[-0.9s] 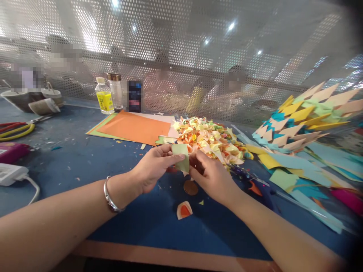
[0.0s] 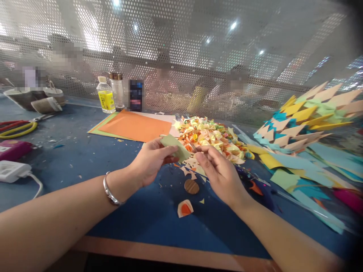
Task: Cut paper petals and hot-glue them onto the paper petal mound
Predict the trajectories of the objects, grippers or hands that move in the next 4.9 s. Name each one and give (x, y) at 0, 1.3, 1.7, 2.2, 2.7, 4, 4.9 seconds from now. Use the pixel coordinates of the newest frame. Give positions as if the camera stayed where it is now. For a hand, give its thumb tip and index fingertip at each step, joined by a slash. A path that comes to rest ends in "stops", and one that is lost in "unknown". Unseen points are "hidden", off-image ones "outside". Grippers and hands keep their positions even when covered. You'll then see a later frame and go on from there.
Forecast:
light green paper rectangle: (175, 147) (176, 148) (176, 148) (177, 148) (178, 151) (181, 157) (183, 160)
small dark-handled scissors: (196, 150) (195, 155) (195, 156) stops
left hand: (180, 147)/(181, 145) (178, 146)/(181, 143) (181, 147)/(182, 143) (184, 150)/(184, 146) (186, 151)/(186, 147) (188, 155)/(188, 155) (187, 153)/(187, 155)
right hand: (196, 156)/(194, 155) (195, 162)/(192, 164) stops

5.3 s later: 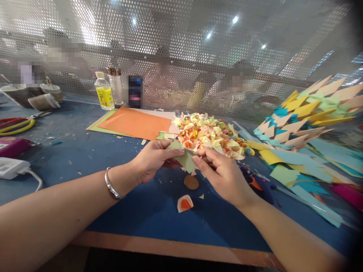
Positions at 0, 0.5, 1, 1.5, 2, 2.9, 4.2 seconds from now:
light green paper rectangle: (184, 157) (185, 159) (185, 160) (186, 161) (187, 162) (189, 166) (166, 173)
left hand: (188, 151)/(187, 153) (188, 152)/(188, 153) (187, 153)/(187, 153) (185, 151)/(183, 153) (188, 153)/(182, 157) (189, 156)/(185, 160) (176, 161)/(166, 167)

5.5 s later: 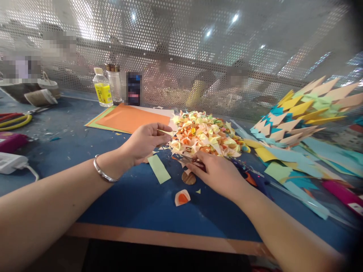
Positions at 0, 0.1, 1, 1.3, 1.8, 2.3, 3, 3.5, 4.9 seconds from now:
thin green paper strip: (166, 132) (167, 134) (173, 145) (175, 146) (173, 143) (176, 145) (178, 146) (180, 147) (168, 133)
left hand: (173, 137)/(173, 133) (175, 138)/(173, 134) (183, 147)/(180, 143) (184, 149)/(180, 143) (187, 146)/(178, 139) (188, 150)/(181, 143) (190, 153)/(183, 145) (190, 158)/(186, 150) (178, 139)/(173, 133)
right hand: (189, 164)/(196, 166) (191, 164)/(198, 165) (185, 160)/(178, 157) (187, 161)/(180, 156) (189, 151)/(189, 152) (190, 149)/(194, 150) (192, 150)/(199, 143) (194, 149)/(200, 143) (187, 163)/(186, 162)

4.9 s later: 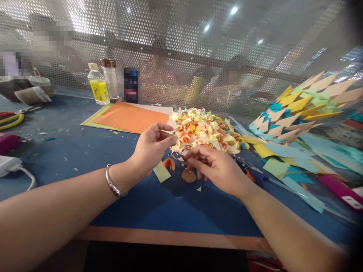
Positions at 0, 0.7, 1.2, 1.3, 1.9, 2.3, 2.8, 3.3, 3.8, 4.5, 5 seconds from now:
thin green paper strip: (167, 131) (171, 134) (174, 136) (175, 137) hidden hidden hidden (179, 145) (186, 151) (185, 157) (185, 158)
slim metal tweezers: hidden hidden hidden hidden hidden hidden (217, 159) (198, 147) (196, 151) (197, 156) (197, 157)
left hand: (178, 137)/(173, 131) (177, 135)/(175, 132) (180, 138)/(177, 134) (182, 139)/(178, 135) (185, 140)/(182, 136) (188, 144)/(186, 139) (184, 140)/(180, 136) (183, 143)/(179, 141) (192, 148)/(188, 151) (191, 147)/(187, 154) (191, 154)/(191, 153)
right hand: (188, 162)/(186, 161) (192, 168)/(193, 170) (202, 151)/(202, 155) (202, 151)/(203, 155) (207, 160)/(210, 164) (208, 163)/(210, 166) (210, 160)/(212, 162) (205, 151)/(200, 149) (201, 153)/(197, 154) (200, 159)/(197, 160) (199, 160)/(197, 162)

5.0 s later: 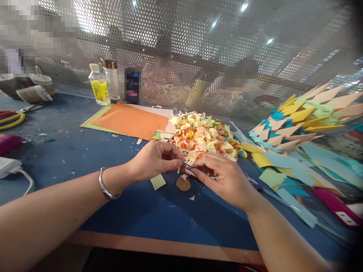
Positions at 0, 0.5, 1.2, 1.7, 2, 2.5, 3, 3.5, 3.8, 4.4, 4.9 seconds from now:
thin green paper strip: (179, 168) (179, 168) (177, 172) (177, 176) (177, 173) (176, 170) (176, 172) stops
left hand: (186, 165)/(186, 163) (190, 157)/(183, 167) (188, 160)/(180, 172) (182, 170)/(181, 173) (182, 168)/(182, 171) (183, 167)/(184, 164) (181, 169)/(184, 165) (180, 170)/(183, 166) (179, 171)/(183, 168) stops
right hand: (193, 170)/(192, 172) (193, 171)/(193, 175) (194, 172)/(193, 177) (193, 172)/(192, 178) (194, 171)/(193, 176) (192, 171)/(193, 176) (191, 172)/(192, 179) (191, 174)/(194, 181) (191, 173)/(194, 181) (190, 173)/(192, 179) (189, 176)/(192, 183)

